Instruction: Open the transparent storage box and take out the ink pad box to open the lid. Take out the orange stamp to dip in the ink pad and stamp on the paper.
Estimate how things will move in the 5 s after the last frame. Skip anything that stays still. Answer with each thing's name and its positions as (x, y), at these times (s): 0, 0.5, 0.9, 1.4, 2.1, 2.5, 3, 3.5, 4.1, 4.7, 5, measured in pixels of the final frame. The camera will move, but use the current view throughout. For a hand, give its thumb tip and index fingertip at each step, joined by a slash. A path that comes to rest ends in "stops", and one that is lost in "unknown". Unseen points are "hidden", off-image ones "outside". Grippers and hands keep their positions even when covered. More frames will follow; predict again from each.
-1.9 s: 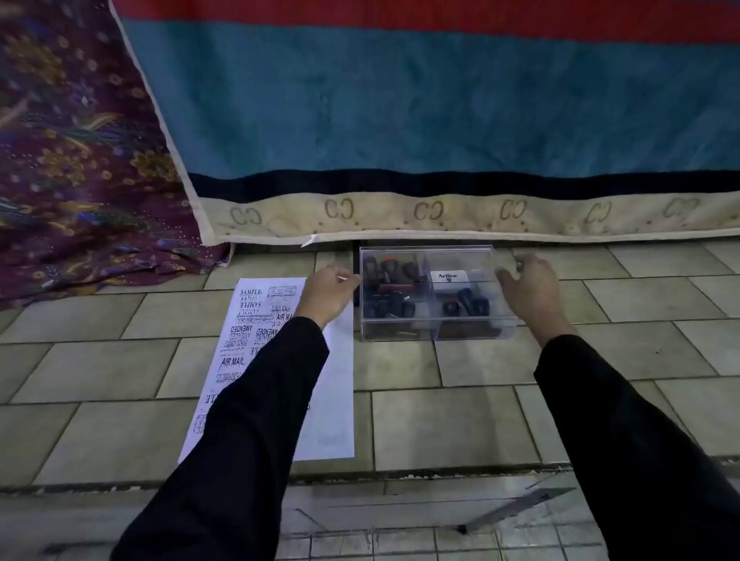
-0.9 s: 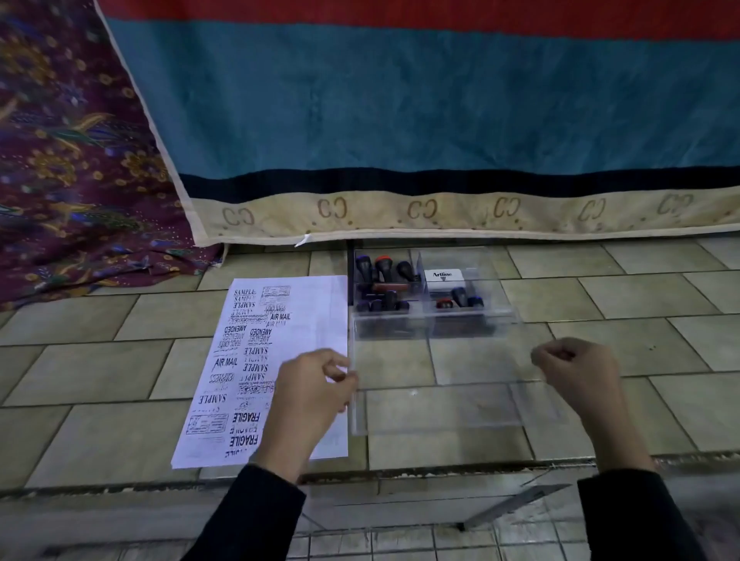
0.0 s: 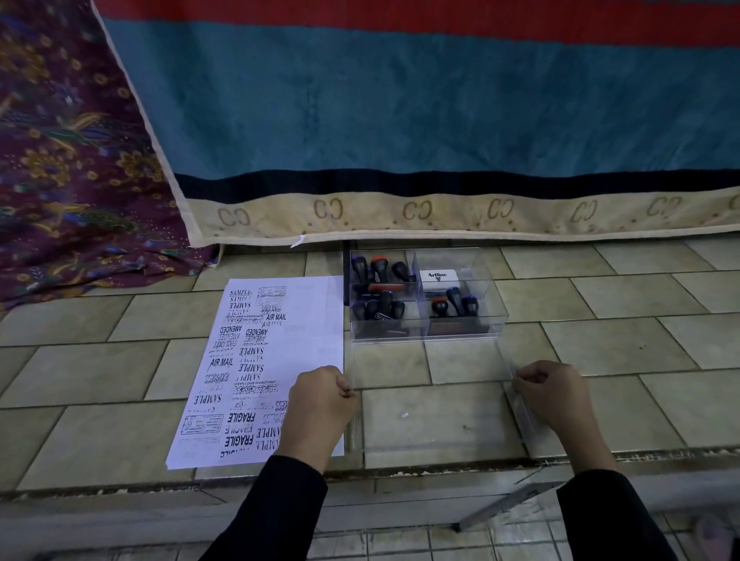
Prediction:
Artline ink pad box: (438, 279) (438, 279) (428, 279) (439, 265) (379, 371) (380, 375) (379, 374) (375, 367) (377, 374) stops
left hand: (349, 395)/(351, 394) (339, 365)/(337, 356) (326, 375)/(327, 363) (326, 374)/(327, 363) (382, 395)/(357, 341) (378, 394)/(362, 353) (378, 394)/(358, 352) (378, 401)/(349, 330) (383, 402)/(351, 336) (369, 378)/(350, 341) (366, 376)/(350, 340)
right hand: (516, 381)/(515, 381) (481, 298)/(485, 294) (441, 270)/(447, 268) (439, 258)/(446, 247) (382, 365)/(391, 351) (383, 369)/(389, 352) (382, 380)/(387, 354) (397, 332)/(395, 327) (401, 336)/(397, 345) (386, 262)/(387, 255) (377, 259)/(382, 247)

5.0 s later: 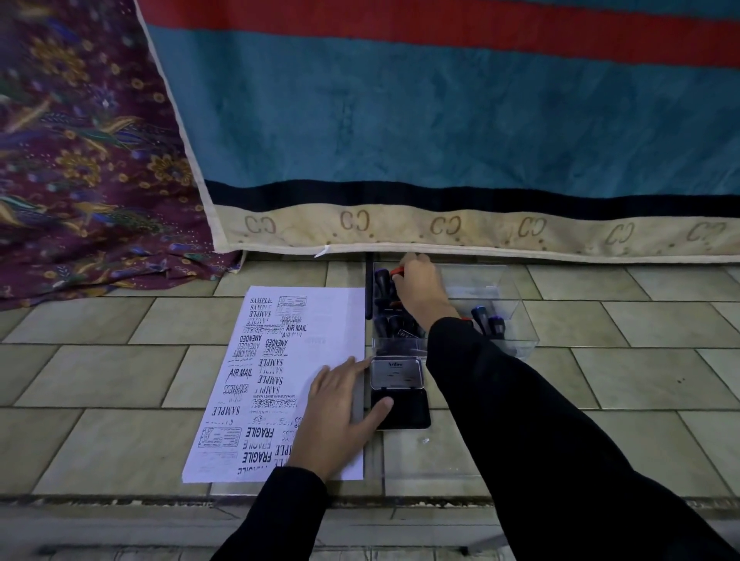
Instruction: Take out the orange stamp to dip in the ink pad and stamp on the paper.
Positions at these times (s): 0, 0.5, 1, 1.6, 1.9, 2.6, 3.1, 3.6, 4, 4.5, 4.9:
orange-topped stamp: (398, 276) (400, 278) (404, 279) (415, 261) (417, 303) (405, 389) (405, 395) (404, 384) (407, 384) (333, 446) (328, 452)
left hand: (390, 397)/(372, 357) (324, 347)/(351, 345) (325, 348)/(350, 345) (358, 369)/(362, 357) (394, 404)/(380, 367) (397, 436)/(385, 381) (398, 432)/(386, 379) (398, 435)/(386, 382) (381, 395)/(369, 358) (266, 358)/(276, 346) (272, 381)/(274, 366)
right hand: (401, 273)/(407, 261) (414, 266)/(414, 250) (412, 271)/(409, 262) (415, 262)/(418, 251) (405, 314)/(414, 286) (394, 401)/(393, 370) (391, 404)/(395, 382) (389, 390)/(395, 371) (396, 395)/(396, 367) (317, 459)/(320, 426) (313, 466)/(315, 434)

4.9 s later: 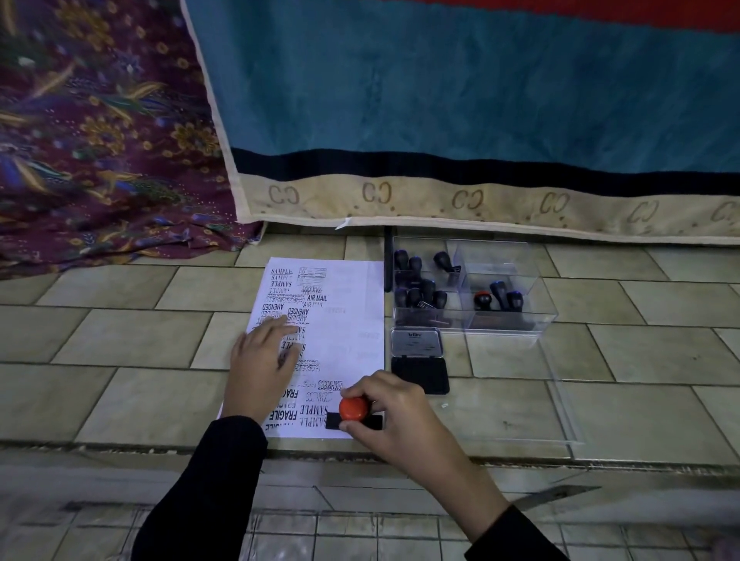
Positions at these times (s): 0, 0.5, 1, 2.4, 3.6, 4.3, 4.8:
orange-topped stamp: (354, 411) (431, 338) (433, 355) (427, 363) (392, 358) (356, 390) (356, 396)
left hand: (295, 347)/(296, 333) (293, 337)/(298, 325) (411, 395)/(392, 340) (416, 395)/(400, 348) (295, 325)/(302, 310) (289, 351)/(293, 336) (289, 353)/(293, 337)
right hand: (340, 422)/(341, 393) (421, 346)/(425, 321) (423, 366)/(420, 340) (414, 371)/(417, 351) (380, 366)/(385, 342) (341, 397)/(343, 372) (340, 407)/(346, 387)

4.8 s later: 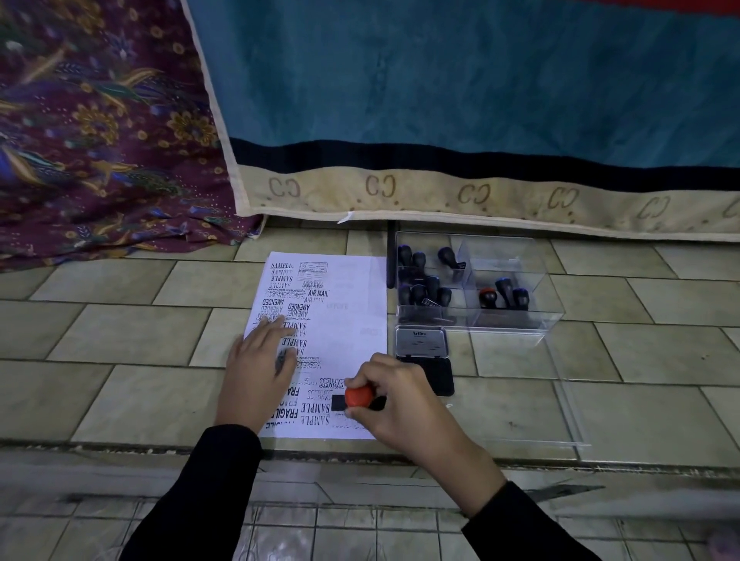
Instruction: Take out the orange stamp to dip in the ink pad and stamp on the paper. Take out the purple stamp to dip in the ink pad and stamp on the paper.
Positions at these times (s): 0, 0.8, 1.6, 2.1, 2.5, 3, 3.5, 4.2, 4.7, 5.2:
orange-topped stamp: (360, 397) (435, 290) (516, 242) (497, 256) (486, 263) hidden hidden (488, 262) stops
purple-topped stamp: (447, 257) (447, 257) (447, 257) (447, 257) (447, 257) (447, 243) (446, 229) (425, 362) (393, 364) (360, 376)
left hand: (290, 350)/(294, 334) (289, 350)/(294, 335) (290, 351)/(294, 335) (291, 351)/(296, 335) (292, 349)/(295, 335) (293, 348)/(296, 330) (307, 360)/(297, 329) stops
right hand: (343, 408)/(349, 387) (424, 296)/(430, 276) (527, 228)/(526, 242) (497, 244)/(500, 243) (487, 252)/(489, 250) (446, 247)/(448, 238) (441, 227)/(451, 217) (424, 373)/(415, 350) (383, 370)/(386, 347) (352, 381)/(351, 356)

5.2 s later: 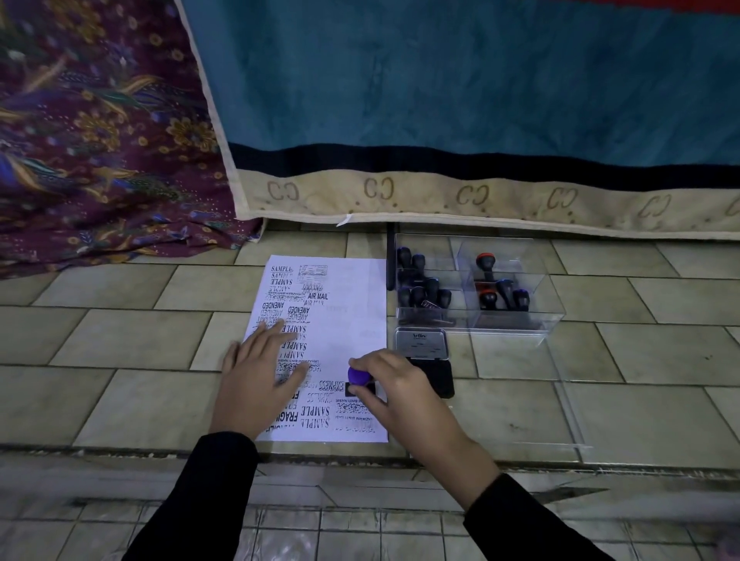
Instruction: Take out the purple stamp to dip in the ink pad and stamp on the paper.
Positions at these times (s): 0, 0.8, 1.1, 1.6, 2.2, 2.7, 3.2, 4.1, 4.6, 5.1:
purple-topped stamp: (360, 378) (433, 367) (430, 364) (435, 352) (416, 350) (359, 362) (359, 376) (471, 231) (513, 252) (502, 258)
right hand: (351, 384)/(350, 358) (422, 376)/(422, 352) (417, 374)/(419, 356) (424, 359)/(424, 341) (403, 358)/(406, 341) (349, 363)/(348, 340) (349, 383)/(349, 366) (461, 236)/(477, 218) (512, 244)/(515, 242) (514, 255)/(515, 259)

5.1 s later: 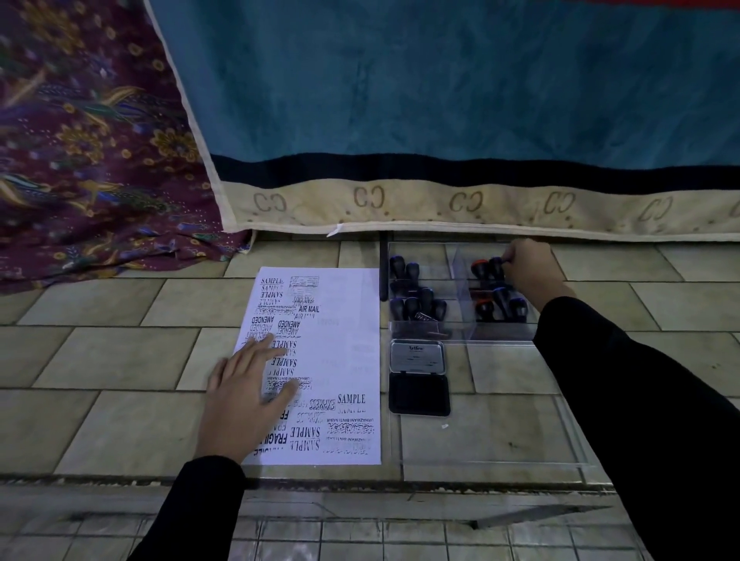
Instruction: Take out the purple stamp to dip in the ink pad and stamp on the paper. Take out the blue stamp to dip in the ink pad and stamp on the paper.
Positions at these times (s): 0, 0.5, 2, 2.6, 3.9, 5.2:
blue-topped stamp: (413, 272) (413, 267) (423, 379) (404, 378) (429, 379) (326, 367)
left hand: (297, 381)/(289, 351) (297, 381)/(289, 351) (272, 373)/(287, 352) stops
right hand: (510, 263)/(511, 266) (410, 262)/(418, 264) (416, 384)/(413, 365) (395, 385)/(396, 367) (422, 382)/(421, 364) (322, 367)/(319, 349)

